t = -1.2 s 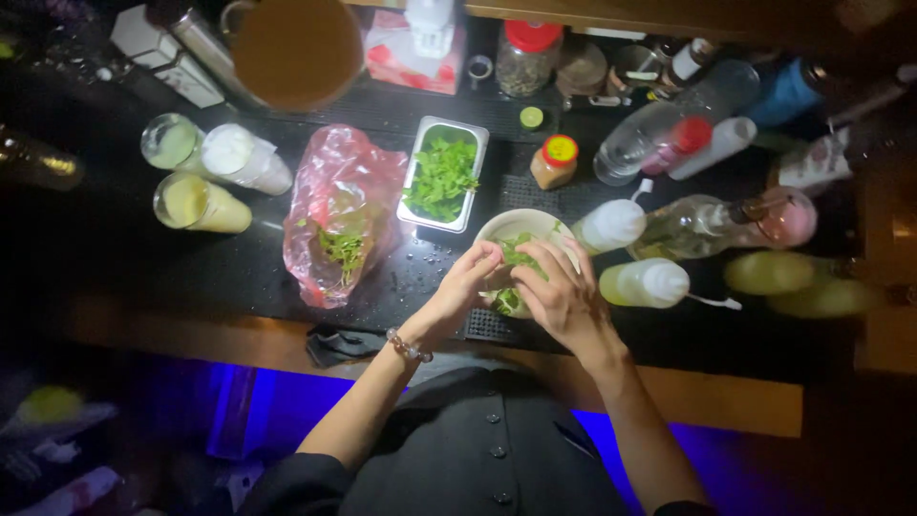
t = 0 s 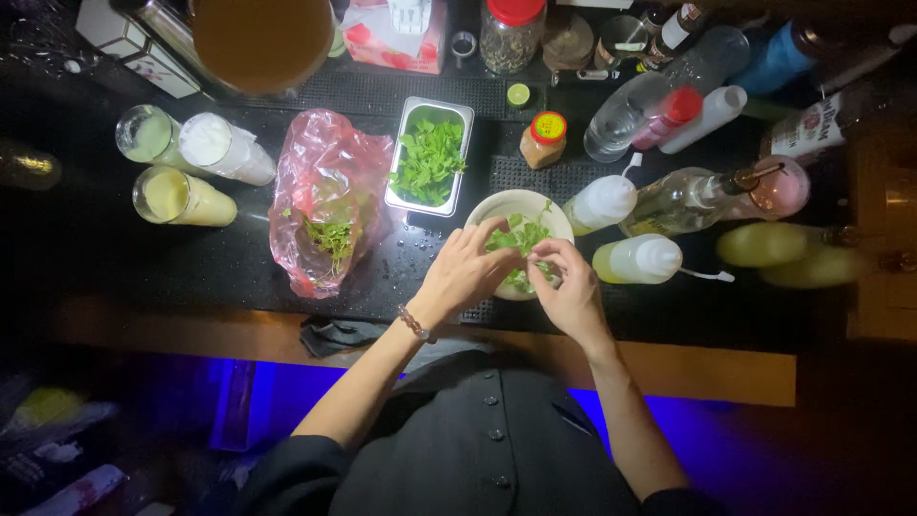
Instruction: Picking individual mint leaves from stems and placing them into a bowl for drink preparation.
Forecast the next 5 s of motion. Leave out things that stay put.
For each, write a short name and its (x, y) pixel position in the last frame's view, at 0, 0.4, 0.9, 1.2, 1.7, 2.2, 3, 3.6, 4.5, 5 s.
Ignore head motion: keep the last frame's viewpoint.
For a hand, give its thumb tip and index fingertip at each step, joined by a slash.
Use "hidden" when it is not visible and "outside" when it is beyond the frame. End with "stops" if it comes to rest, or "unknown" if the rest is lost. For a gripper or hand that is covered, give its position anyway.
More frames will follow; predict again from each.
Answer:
bunch of mint sprigs: (521, 247) (523, 251) (517, 244) (510, 253) (510, 253) (510, 253) (510, 253) (510, 253) (502, 254) (521, 253)
left hand: (512, 258)/(515, 256) (520, 266)/(516, 265) (508, 269)/(504, 271) (486, 263)/(487, 265) (418, 180)/(420, 176) (430, 181)/(435, 168) (265, 202)/(275, 206) (277, 226)/(244, 200) (330, 251)/(318, 241) (490, 236)/(495, 234)
right hand: (532, 270)/(536, 252) (537, 277)/(542, 238) (518, 270)/(518, 264) (498, 185)/(500, 177) (472, 138)/(469, 120) (575, 295)/(587, 282) (319, 227)/(304, 220) (541, 278)/(558, 250) (519, 271)/(517, 242) (556, 270)/(548, 253)

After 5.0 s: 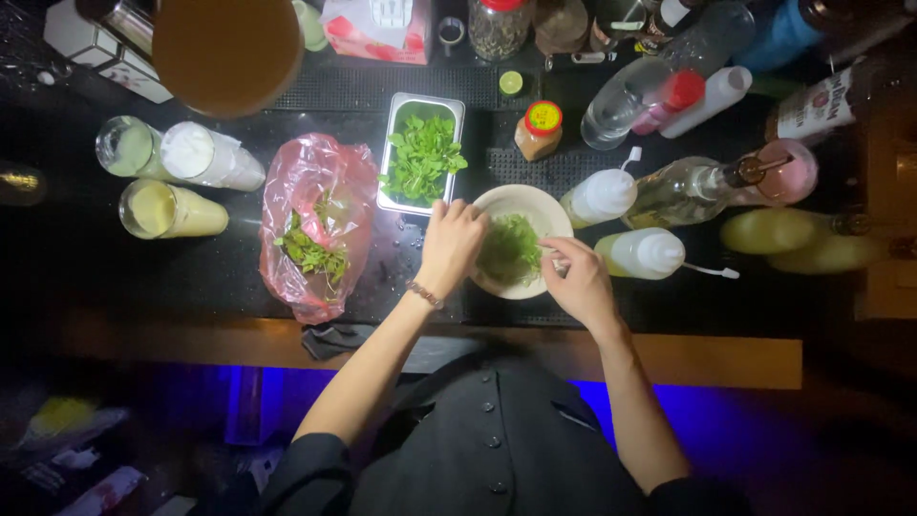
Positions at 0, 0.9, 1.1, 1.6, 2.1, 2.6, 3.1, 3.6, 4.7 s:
pink plastic bag: (318, 224) (318, 224) (318, 224) (318, 224) (318, 224) (318, 224) (318, 224) (288, 200) (278, 211)
bunch of mint sprigs: (510, 247) (507, 250) (507, 249) (503, 250) (494, 246) (499, 229) (474, 242) stops
left hand: (479, 229)/(483, 227) (490, 262)/(492, 258) (489, 253)/(493, 253) (495, 262)/(494, 252) (497, 262)/(499, 250) (457, 257)/(461, 250) (315, 235)/(309, 230) (260, 220)/(267, 207) (257, 267)/(218, 244)
right hand: (548, 262)/(539, 245) (536, 248)/(537, 228) (531, 254)/(542, 233) (532, 254)/(527, 239) (509, 258)/(511, 254) (472, 240)/(474, 237) (401, 107)/(403, 94) (392, 157)/(393, 148) (286, 236)/(287, 232)

